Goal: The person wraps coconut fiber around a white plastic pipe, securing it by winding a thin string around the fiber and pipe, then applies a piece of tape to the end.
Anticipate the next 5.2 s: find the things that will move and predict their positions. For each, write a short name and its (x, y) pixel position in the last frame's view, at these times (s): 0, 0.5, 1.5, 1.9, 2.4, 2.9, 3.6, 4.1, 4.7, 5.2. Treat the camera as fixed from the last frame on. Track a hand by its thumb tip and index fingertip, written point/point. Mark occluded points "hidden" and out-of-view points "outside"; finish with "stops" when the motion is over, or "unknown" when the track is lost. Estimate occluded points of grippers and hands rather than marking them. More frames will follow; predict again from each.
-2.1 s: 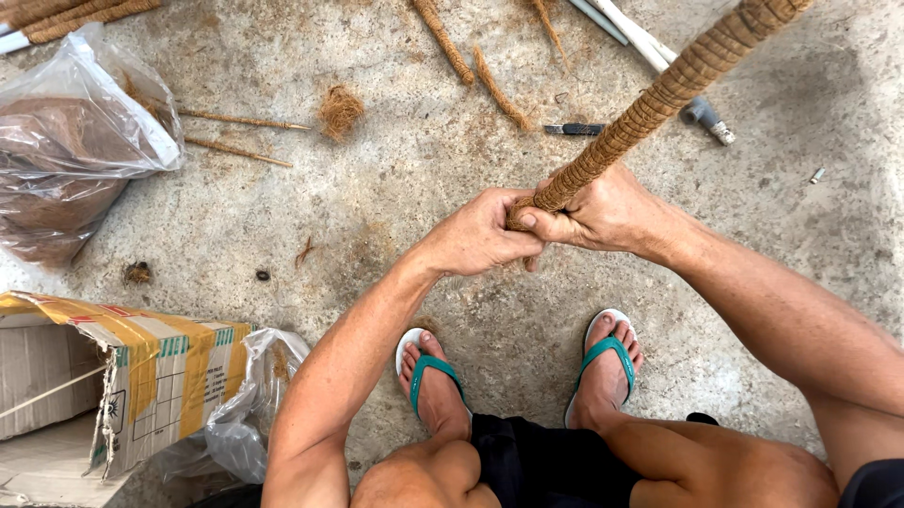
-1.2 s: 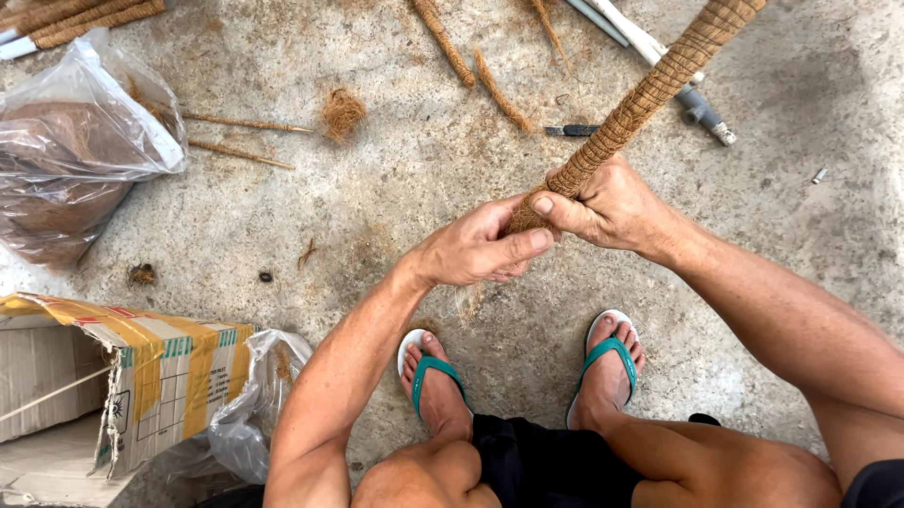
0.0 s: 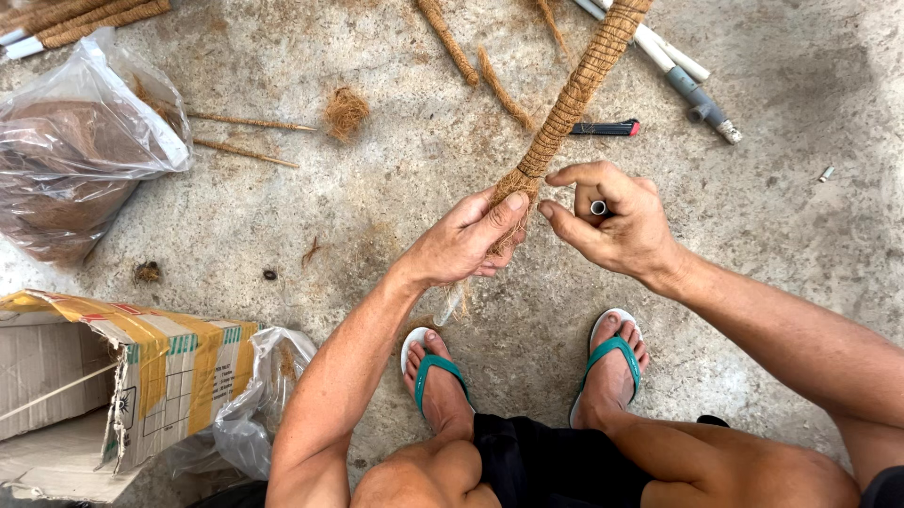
coconut-fiber-wrapped white pipe: (562, 117) (577, 123) (554, 114) (524, 99) (516, 98) (598, 153) (616, 271) (606, 272) (601, 257) (620, 265)
small white spool of black thread: (599, 207) (603, 215) (587, 230) (585, 223) hidden hidden (564, 226) (538, 239) (550, 216) (556, 218)
left hand: (516, 197)/(523, 223) (495, 183)/(530, 227) (515, 190)/(515, 221) (494, 175)/(501, 201) (487, 171)/(489, 182) (518, 221)/(490, 219) (525, 286)/(506, 253) (510, 282)/(501, 246) (509, 262)/(505, 236) (518, 280)/(514, 241)
right hand: (549, 211)/(554, 179) (546, 213)/(549, 186) (546, 238)/(558, 233) (541, 229)/(549, 216) (528, 266)/(536, 258) (547, 260)/(564, 260) (560, 250)/(548, 234) (531, 244)/(527, 230) (531, 239)/(532, 224) (537, 248)/(530, 225)

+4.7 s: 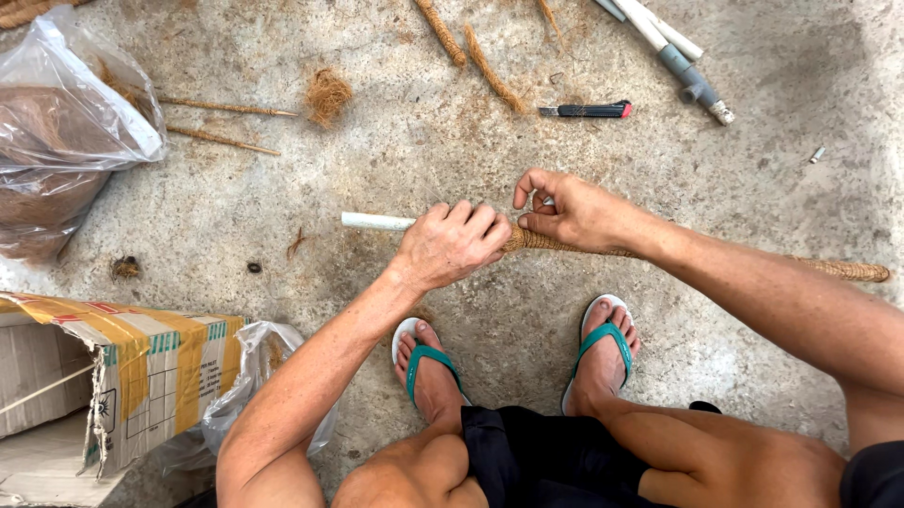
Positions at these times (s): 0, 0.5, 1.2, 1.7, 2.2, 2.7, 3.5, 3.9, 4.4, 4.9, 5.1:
coconut-fiber-wrapped white pipe: (593, 243) (613, 250) (613, 234) (613, 247) (605, 245) (601, 243) (615, 226) (615, 203) (547, 112) (483, 102) (487, 100)
small white spool of black thread: (541, 202) (547, 203) (552, 171) (543, 180) (555, 163) (540, 178) (509, 180) (501, 167) (491, 150) (505, 150) (514, 155)
left hand: (500, 250)/(495, 223) (510, 267)/(504, 228) (512, 253)/(513, 223) (511, 256)/(513, 227) (510, 255)/(512, 229) (509, 256)/(510, 228) (515, 255)/(516, 218) (519, 251)/(510, 214) (492, 204)/(503, 189) (458, 187)/(502, 182) (456, 185)/(498, 191)
right hand: (521, 225)/(522, 210) (527, 234)/(520, 211) (544, 197)/(511, 183) (529, 202)/(520, 166) (527, 167)/(518, 157) (538, 198)/(514, 162) (540, 212)/(509, 185) (527, 215)/(492, 193) (579, 195)/(570, 195) (507, 148)/(489, 148) (510, 153)/(497, 153)

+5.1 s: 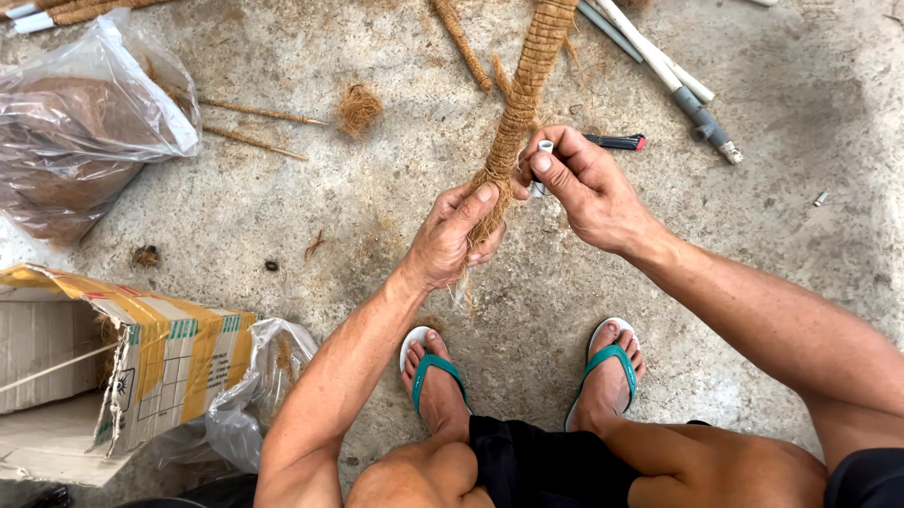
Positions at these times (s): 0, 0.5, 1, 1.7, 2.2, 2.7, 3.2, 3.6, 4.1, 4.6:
coconut-fiber-wrapped white pipe: (520, 113) (505, 112) (498, 105) (552, 101) (554, 114) (519, 139) (527, 138) (517, 129) (513, 121) (550, 107)
small white spool of black thread: (541, 165) (565, 165) (570, 168) (577, 171) (585, 164) (565, 199) (571, 198) (564, 180) hidden hidden
left hand: (485, 189)/(523, 198) (476, 182)/(513, 199) (484, 171)/(510, 181) (521, 172)/(500, 143) (488, 159)/(514, 134) (533, 256)/(545, 213) (499, 222)/(536, 214) (494, 192)/(517, 197) (499, 190)/(506, 183) (525, 175)/(517, 168)
right hand: (538, 162)/(525, 162) (540, 170)/(555, 177) (538, 156)/(553, 202) (519, 162)/(518, 159) (528, 170)/(539, 185) (519, 229)/(511, 218) (521, 230)/(520, 233) (531, 178)/(518, 154) (539, 168)/(558, 198) (556, 145)/(552, 146)

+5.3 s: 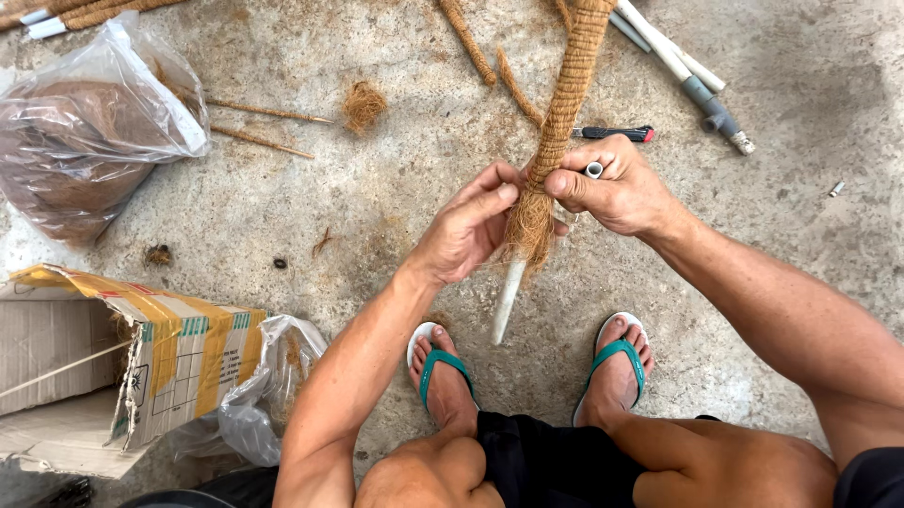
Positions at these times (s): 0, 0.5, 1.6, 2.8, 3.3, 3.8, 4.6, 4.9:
coconut-fiber-wrapped white pipe: (558, 124) (553, 118) (520, 104) (537, 103) (535, 101) (554, 104) (668, 57) (706, 59)
small white spool of black thread: (593, 172) (578, 170) (571, 166) (570, 181) (552, 176) (580, 153) (666, 153) (688, 156)
left hand: (505, 190)/(528, 188) (512, 191)/(541, 199) (506, 182)/(514, 165) (517, 181)/(510, 152) (503, 169)/(486, 135) (484, 165)/(499, 128) (583, 149)/(609, 167) (615, 158)/(639, 166)
right hand: (551, 181)/(539, 190) (548, 172)/(520, 161) (538, 169)/(570, 185) (538, 180)/(566, 202) (506, 164)/(519, 137) (522, 156)/(568, 181) (607, 172)/(591, 158) (631, 170)/(615, 147)

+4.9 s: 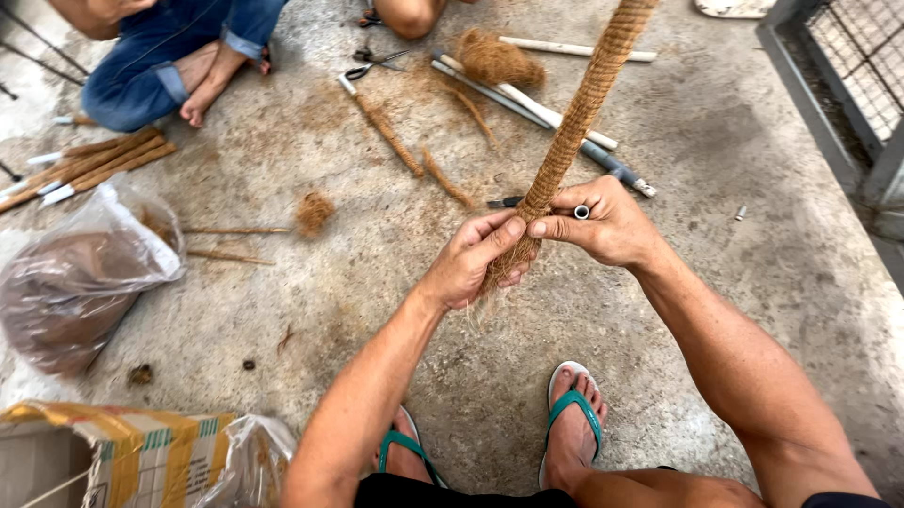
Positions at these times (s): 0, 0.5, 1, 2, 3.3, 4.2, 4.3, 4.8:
coconut-fiber-wrapped white pipe: (569, 138) (570, 139) (537, 143) (558, 152) (467, 151) (506, 155) (517, 160) (543, 162)
small white spool of black thread: (581, 213) (574, 223) (567, 233) (563, 217) (558, 216) (533, 242) (535, 242) (575, 216)
left hand: (516, 223)/(543, 226) (526, 236)/(545, 222) (514, 227)/(523, 208) (502, 232)/(505, 205) (473, 227)/(478, 223) (489, 225)/(477, 221) (493, 229)/(480, 224) (464, 209)/(482, 191)
right hand: (536, 230)/(522, 213) (576, 209)/(555, 186) (556, 200)/(567, 220) (528, 227)/(516, 214) (520, 222)/(554, 230) (495, 230)/(494, 209) (494, 236)/(498, 215) (525, 226)/(532, 228)

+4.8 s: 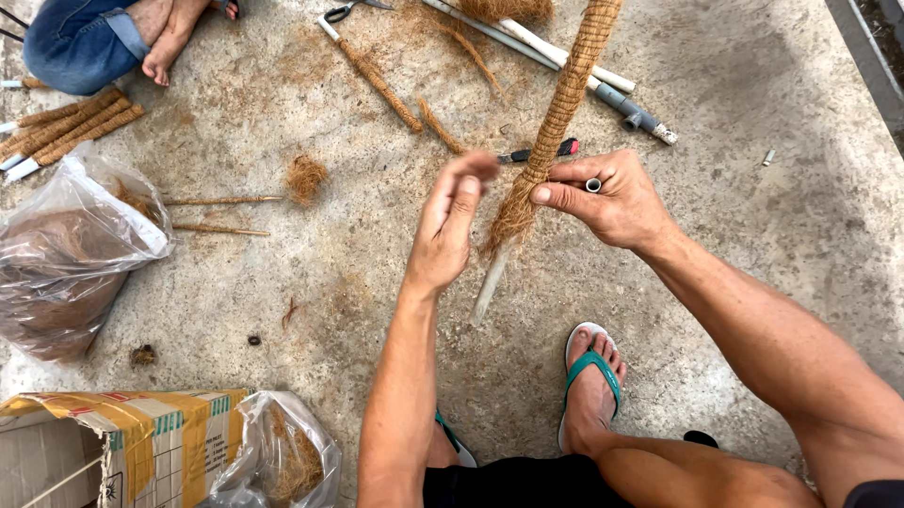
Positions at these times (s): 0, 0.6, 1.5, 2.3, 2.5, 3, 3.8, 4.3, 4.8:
coconut-fiber-wrapped white pipe: (557, 124) (514, 134) (533, 122) (514, 128) (505, 128) (529, 127) (542, 129) (528, 142) (522, 146)
small white spool of black thread: (593, 185) (562, 201) (557, 199) hidden hidden hidden (549, 193) (563, 195) (558, 202)
left hand: (469, 183)/(488, 159) (506, 217)/(523, 209) (515, 201)/(499, 178) (497, 222)/(513, 213) (491, 218)/(506, 208) (510, 214)/(509, 198) (511, 205)/(495, 192) (498, 218)/(518, 207) (507, 231)/(526, 220)
right hand: (537, 199)/(544, 199) (525, 205)/(516, 181) (509, 194)/(513, 174) (538, 178)/(512, 180) (541, 167)/(550, 203) (537, 168)/(565, 202) (515, 180)/(511, 169) (521, 204)/(510, 206) (517, 212)/(506, 208)

